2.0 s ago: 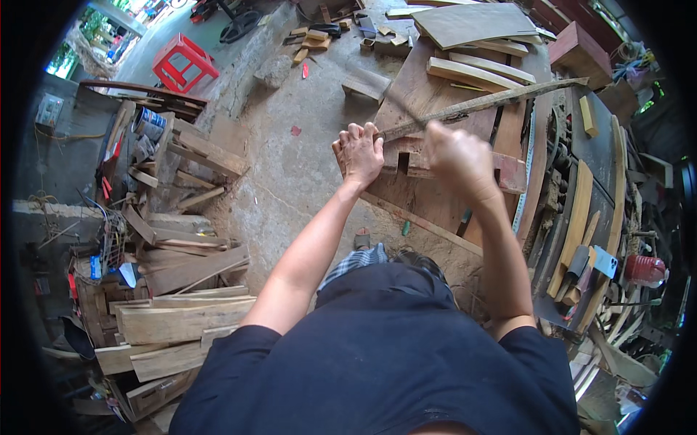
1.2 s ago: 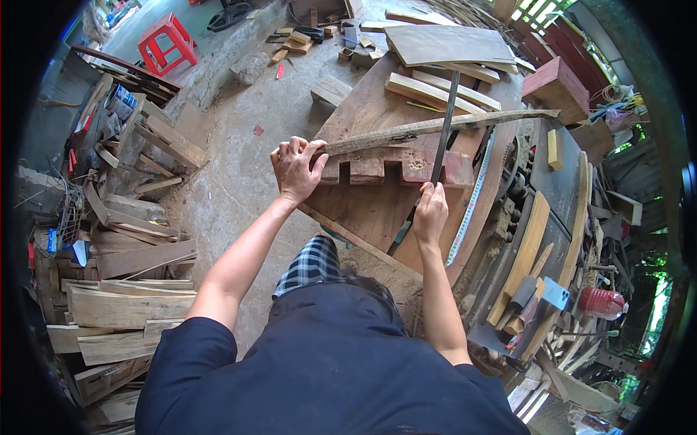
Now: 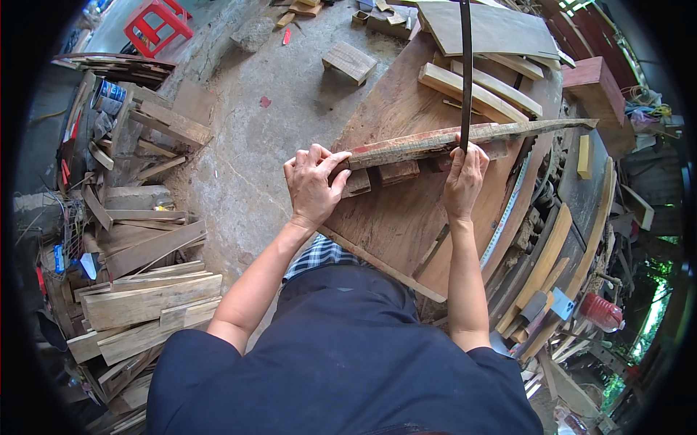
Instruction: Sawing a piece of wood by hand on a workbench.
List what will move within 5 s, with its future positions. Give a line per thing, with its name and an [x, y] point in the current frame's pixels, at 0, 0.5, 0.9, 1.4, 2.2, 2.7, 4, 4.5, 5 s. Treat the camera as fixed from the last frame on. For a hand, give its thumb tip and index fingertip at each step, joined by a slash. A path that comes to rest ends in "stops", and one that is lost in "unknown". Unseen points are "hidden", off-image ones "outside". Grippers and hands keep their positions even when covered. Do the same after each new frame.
long rough wooden stick: [436, 140] [440, 138] [445, 135] [441, 135] [445, 131] [446, 126] [434, 125] stops
hand saw with narrow dark blade: [467, 92] [458, 93] [451, 96] [405, 138] [405, 163] [405, 161] [393, 137] [405, 168] [400, 142]
reddish notched wooden block: [412, 159] [421, 150] [430, 146] stops
left hand: [347, 173]/[346, 155] [389, 125]/[379, 129] [390, 123]/[379, 127] [385, 123]/[373, 129] [384, 121]/[371, 129] [373, 125]/[366, 131] [378, 122]/[366, 129] [377, 120]/[361, 127] [383, 120]/[367, 128]
right hand: [459, 149]/[457, 144] [453, 151]/[453, 146] [453, 153]/[456, 144] [417, 188]/[421, 195] [414, 201]/[416, 199] [416, 201]/[418, 201] [405, 176]/[406, 175] [416, 209]/[417, 211] [412, 186]/[414, 187]

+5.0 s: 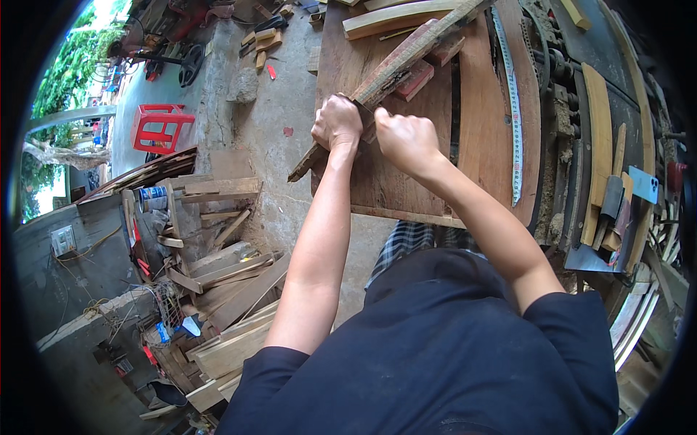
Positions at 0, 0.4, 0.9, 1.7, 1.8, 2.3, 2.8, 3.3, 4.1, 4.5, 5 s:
hand saw with narrow dark blade: [353, 101] [353, 96] [349, 95] [344, 95] [367, 112] [370, 115] [350, 96] [345, 90] stops
right hand: [392, 130]/[394, 130] [399, 134]/[400, 133] [394, 128]/[395, 127] [389, 127]/[390, 126] [407, 143]/[407, 141] [406, 142]/[408, 141] [393, 128]/[396, 127] [383, 119]/[387, 119] stops

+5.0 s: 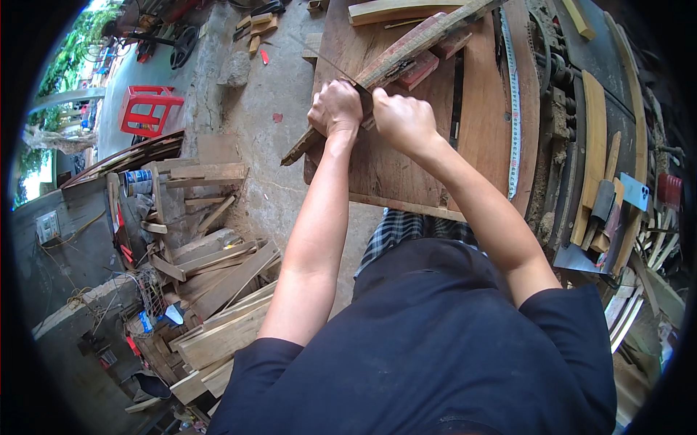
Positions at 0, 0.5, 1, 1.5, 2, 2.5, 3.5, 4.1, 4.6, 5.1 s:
hand saw with narrow dark blade: [347, 76] [363, 94] [373, 98] [360, 84] [348, 72] [353, 86] [349, 73] [372, 100] [371, 92] [351, 75]
right hand: [387, 107]/[391, 107] [403, 124]/[405, 122] [409, 128]/[411, 127] [404, 124]/[406, 121] [388, 106]/[391, 105] [396, 117]/[398, 116] [391, 109]/[393, 106] [408, 130]/[411, 129] [411, 129]/[413, 127] [391, 109]/[395, 107]

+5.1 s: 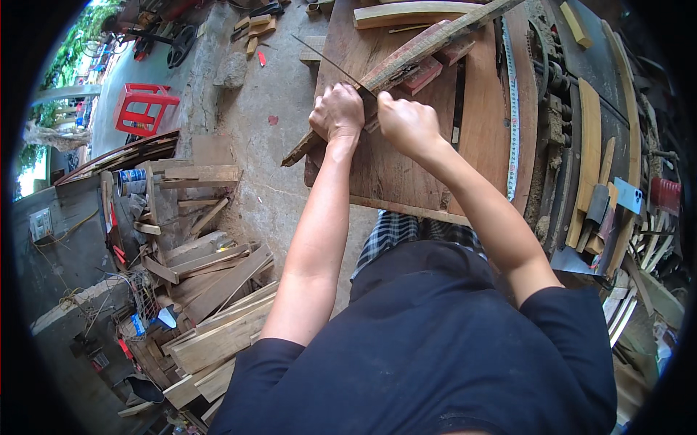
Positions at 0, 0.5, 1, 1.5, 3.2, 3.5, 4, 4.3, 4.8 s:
hand saw with narrow dark blade: [353, 79] [347, 75] [357, 92] [375, 105] [375, 109] [359, 90] [373, 103] [351, 80] [359, 94]
right hand: [391, 113]/[395, 112] [388, 108]/[390, 107] [399, 124]/[402, 121] [409, 135]/[412, 134] [416, 147]/[419, 144] [398, 122]/[402, 121] [408, 133]/[413, 133] [391, 115]/[394, 113] [399, 123]/[402, 122]

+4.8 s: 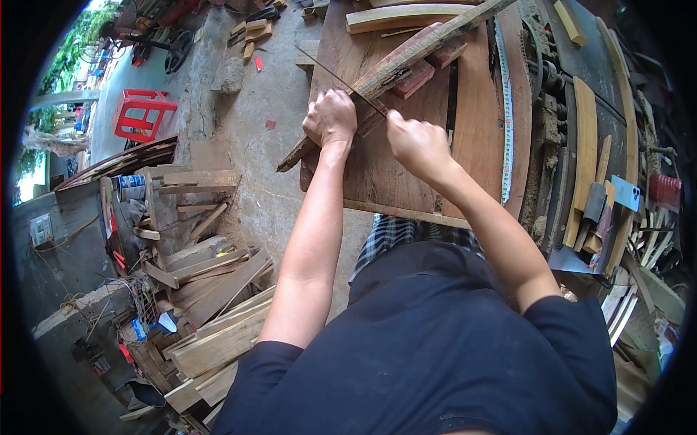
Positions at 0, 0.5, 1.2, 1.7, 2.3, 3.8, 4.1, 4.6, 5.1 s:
hand saw with narrow dark blade: [359, 95] [376, 104] [353, 84] [370, 101] [361, 89] [353, 89] [351, 78] [348, 78] [351, 87]
right hand: [398, 124]/[401, 123] [412, 138]/[414, 136] [394, 119]/[397, 118] [405, 132]/[408, 130] [402, 127]/[405, 125] [393, 120]/[397, 119] [391, 113]/[394, 113] [388, 116]/[392, 113] [394, 123]/[396, 120]

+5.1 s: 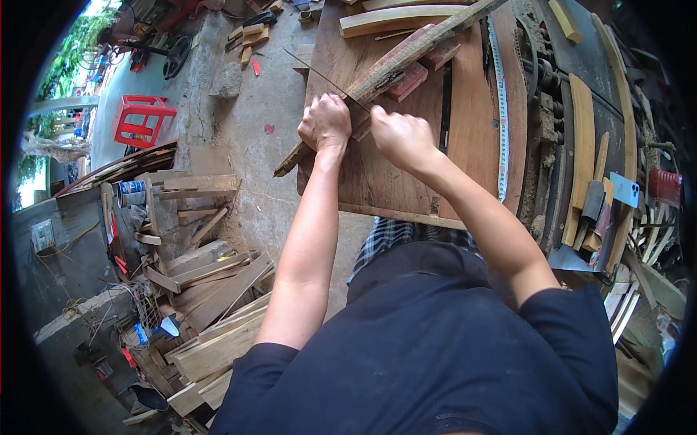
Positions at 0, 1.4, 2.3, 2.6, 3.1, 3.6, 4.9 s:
long rough wooden stick: [382, 73] [384, 72] [387, 72] [383, 73] [385, 73] [393, 67] [406, 61]
hand saw with narrow dark blade: [343, 92] [364, 105] [360, 100] [362, 106] [365, 108] [345, 85] [482, 119]
left hand: [332, 91]/[329, 101] [335, 90]/[330, 100] [333, 91]/[330, 101] [332, 92]/[328, 102] [332, 91]/[327, 101] [336, 92]/[332, 102] [364, 107]/[350, 96]
right hand: [387, 126]/[389, 123] [403, 139]/[405, 135] [400, 136]/[404, 135] [399, 138]/[403, 137] [402, 143]/[404, 139] [387, 125]/[391, 122] [478, 174]/[492, 155]

